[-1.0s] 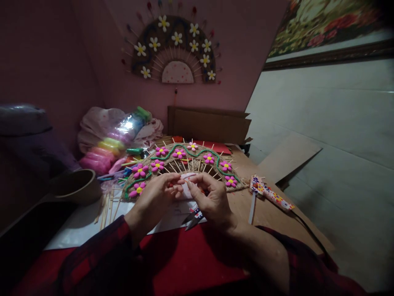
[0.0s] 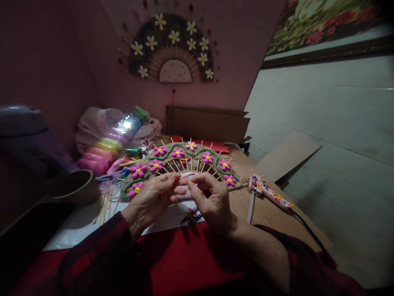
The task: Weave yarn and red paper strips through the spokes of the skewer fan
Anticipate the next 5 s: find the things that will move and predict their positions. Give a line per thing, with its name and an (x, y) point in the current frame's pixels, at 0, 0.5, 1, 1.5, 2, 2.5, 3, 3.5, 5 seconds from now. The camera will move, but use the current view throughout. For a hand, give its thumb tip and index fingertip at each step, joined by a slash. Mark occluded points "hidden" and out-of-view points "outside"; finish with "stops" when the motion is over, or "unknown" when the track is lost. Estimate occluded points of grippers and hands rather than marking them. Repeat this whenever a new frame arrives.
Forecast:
right hand: (189, 185)/(186, 185) (188, 188)/(189, 193) stops

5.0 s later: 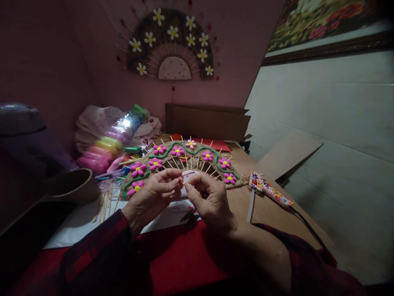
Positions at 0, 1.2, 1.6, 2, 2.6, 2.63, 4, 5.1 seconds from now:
small red bead: (181, 181) (174, 173) (174, 173) (175, 175) (173, 174) (173, 175) (177, 175) (179, 177)
wooden skewer: hidden hidden hidden (237, 144) (210, 181) (212, 184) (209, 189) (206, 196)
left hand: (183, 183)/(182, 173) (174, 179)/(174, 167) (174, 178)/(174, 168) (175, 179)/(175, 169) (171, 176)/(172, 165) (172, 176)/(173, 166) (175, 179)/(177, 171) (177, 180)/(176, 172)
right hand: (187, 186)/(187, 191) (229, 157)/(230, 154) (231, 161)/(231, 161) (251, 146)/(247, 147) (192, 182)/(192, 184) (192, 183)/(192, 185) (193, 189)/(192, 186) (190, 190)/(187, 191)

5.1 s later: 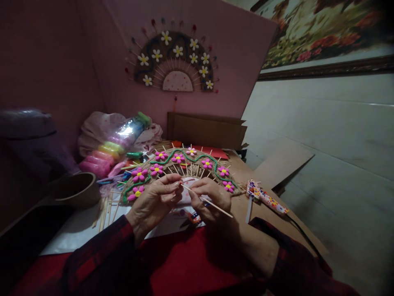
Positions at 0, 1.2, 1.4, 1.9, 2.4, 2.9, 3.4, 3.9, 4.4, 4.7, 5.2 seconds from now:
small red bead: (181, 183) (184, 184) (184, 185) (184, 184) (184, 183) (184, 184) (179, 179) (167, 169) (169, 171) stops
wooden skewer: (207, 201) (210, 202) (210, 204) (212, 204) (211, 204) (213, 203) (191, 216) (172, 227) (172, 235) stops
left hand: (179, 186)/(179, 178) (186, 184)/(190, 183) (188, 188)/(188, 183) (188, 189)/(187, 182) (187, 187)/(186, 184) (186, 184)/(184, 186) (179, 180)/(181, 181) (166, 170)/(167, 167) (170, 172)/(170, 170) (169, 173)/(170, 171) (170, 175)/(171, 173)
right hand: (192, 196)/(190, 196) (192, 193)/(192, 195) (193, 195)/(193, 195) (193, 195)/(194, 196) (195, 196)/(194, 196) (194, 194)/(196, 196) (210, 195)/(203, 205) (173, 240)/(187, 233) (188, 199)/(188, 202) (190, 202)/(189, 205) (185, 214)/(184, 213)

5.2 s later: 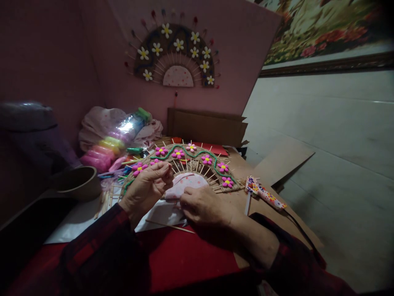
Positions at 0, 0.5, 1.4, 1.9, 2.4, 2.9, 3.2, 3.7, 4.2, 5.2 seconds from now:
small red bead: (169, 166) (170, 167) (178, 175) (183, 177) stops
left hand: (169, 169)/(171, 167) (170, 169)/(171, 167) (179, 176)/(180, 175) (184, 180)/(186, 178) (185, 181)/(188, 177) (184, 182)/(189, 179) (185, 182)/(189, 179) (185, 182)/(188, 182) stops
right hand: (184, 208)/(183, 206) (184, 186)/(187, 196) (187, 182)/(183, 190) (186, 185)/(183, 195) (185, 186)/(182, 196) (186, 186)/(183, 196) (186, 186)/(183, 195) (187, 185)/(183, 195) (186, 185)/(183, 194) (186, 184)/(187, 196)

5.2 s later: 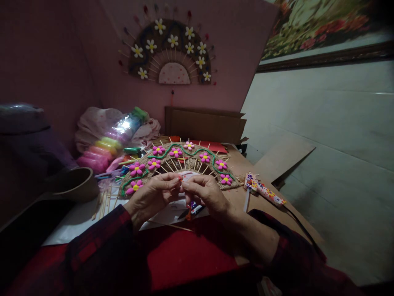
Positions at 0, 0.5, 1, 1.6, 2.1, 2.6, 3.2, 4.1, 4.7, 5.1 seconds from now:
right hand: (182, 183)/(183, 195) (181, 183)/(186, 199) (182, 183)/(186, 199) (182, 184)/(187, 199) (180, 183)/(185, 196) (181, 182)/(185, 187) stops

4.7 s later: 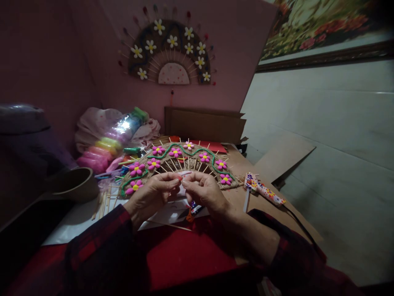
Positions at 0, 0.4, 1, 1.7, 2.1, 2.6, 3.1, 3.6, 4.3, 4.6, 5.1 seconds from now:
small red bead: (180, 179) (177, 176) (175, 175) (170, 170) (174, 174) (178, 177) stops
left hand: (181, 182)/(182, 180) (177, 179)/(178, 177) (176, 176)/(179, 172) (168, 173)/(169, 168) (174, 175)/(176, 172) (177, 177)/(183, 174) (179, 180)/(185, 173) stops

